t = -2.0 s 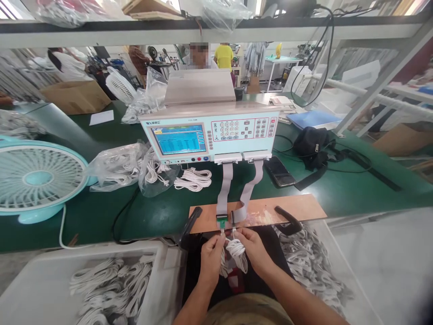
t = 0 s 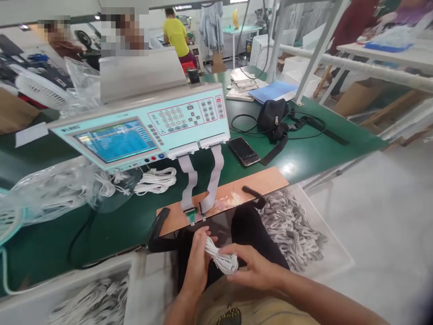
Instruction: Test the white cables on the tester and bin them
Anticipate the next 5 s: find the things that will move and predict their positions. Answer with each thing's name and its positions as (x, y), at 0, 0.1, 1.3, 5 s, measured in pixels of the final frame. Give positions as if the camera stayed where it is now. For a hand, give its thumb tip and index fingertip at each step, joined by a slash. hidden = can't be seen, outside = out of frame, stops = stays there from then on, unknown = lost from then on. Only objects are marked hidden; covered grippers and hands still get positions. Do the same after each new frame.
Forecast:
coiled white cable: (223, 259) (223, 260) (212, 246) (203, 243)
right hand: (229, 277)/(218, 256) (227, 273)/(217, 257) (207, 229)/(210, 237) (196, 225)/(198, 228)

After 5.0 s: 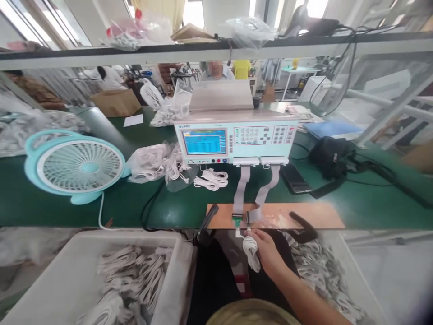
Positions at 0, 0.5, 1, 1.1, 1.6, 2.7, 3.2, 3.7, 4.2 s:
coiled white cable: (251, 252) (254, 256) (277, 283) (306, 287) hidden hidden hidden hidden hidden
coiled white cable: hidden (232, 233) (248, 252) (253, 253) (272, 259) (249, 256) (250, 253) stops
coiled white cable: hidden (226, 255) (242, 279) (248, 280) (265, 300) (242, 280) (235, 267) (233, 261) (236, 258)
right hand: (248, 232)/(246, 236) (251, 231)/(249, 239) (272, 255)/(273, 266) (292, 261)/(294, 272) (280, 269)/(271, 259) (255, 251)/(255, 256) (253, 235)/(252, 241) stops

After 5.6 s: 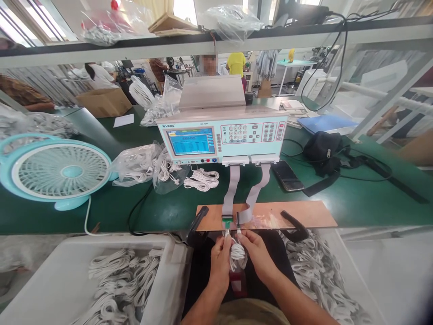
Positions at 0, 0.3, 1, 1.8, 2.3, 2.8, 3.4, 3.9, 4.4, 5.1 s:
coiled white cable: hidden hidden hidden (246, 282) (250, 283) (255, 291) (246, 274) (239, 254) (240, 254) (236, 253)
left hand: (230, 237)/(233, 243) (229, 234)/(230, 234) unknown
right hand: (238, 233)/(236, 238) (238, 234)/(235, 239) (237, 240)/(238, 248) (247, 289)/(243, 275) (258, 293)/(253, 271) (263, 277)/(255, 273) (248, 260)/(242, 265) (237, 235)/(236, 243) (236, 235)/(236, 243) (236, 232)/(233, 236)

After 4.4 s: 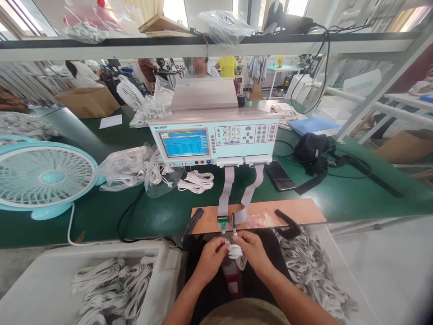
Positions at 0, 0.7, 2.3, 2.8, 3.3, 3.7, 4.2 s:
coiled white cable: hidden hidden hidden hidden (148, 300) (230, 272) (252, 294)
coiled white cable: hidden hidden hidden hidden (134, 309) (215, 285) (234, 304)
left hand: (229, 245)/(231, 251) (226, 237)/(227, 248) (73, 265)/(69, 268) unknown

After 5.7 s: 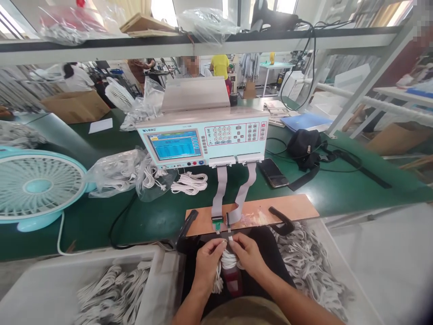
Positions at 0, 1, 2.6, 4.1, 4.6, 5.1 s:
coiled white cable: (229, 260) (230, 257) (230, 257) (229, 257) (225, 250) (263, 274)
coiled white cable: (217, 278) (218, 267) (218, 267) hidden hidden (236, 277)
left hand: (226, 243)/(226, 243) (219, 238)/(221, 246) (222, 234)/(223, 238) (219, 234)/(223, 240) (218, 232)/(221, 237) (240, 249)/(241, 254)
right hand: (231, 240)/(232, 248) (226, 235)/(226, 240) (228, 233)/(228, 243) (225, 233)/(225, 241) (226, 233)/(224, 238) (259, 247)/(261, 259)

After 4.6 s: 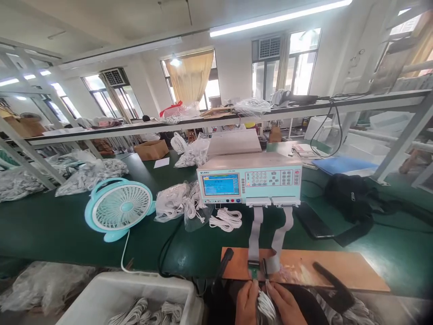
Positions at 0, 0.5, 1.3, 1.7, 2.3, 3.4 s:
coiled white cable: (267, 307) outside hidden hidden hidden hidden
coiled white cable: hidden outside outside outside outside (266, 315)
left hand: (258, 280)/(260, 289) (283, 313)/(284, 322) outside outside outside/(275, 320) (259, 288)/(260, 306)
right hand: (267, 283)/(263, 291) (308, 320)/outside outside outside (271, 295)/(275, 307) (269, 286)/(272, 298)

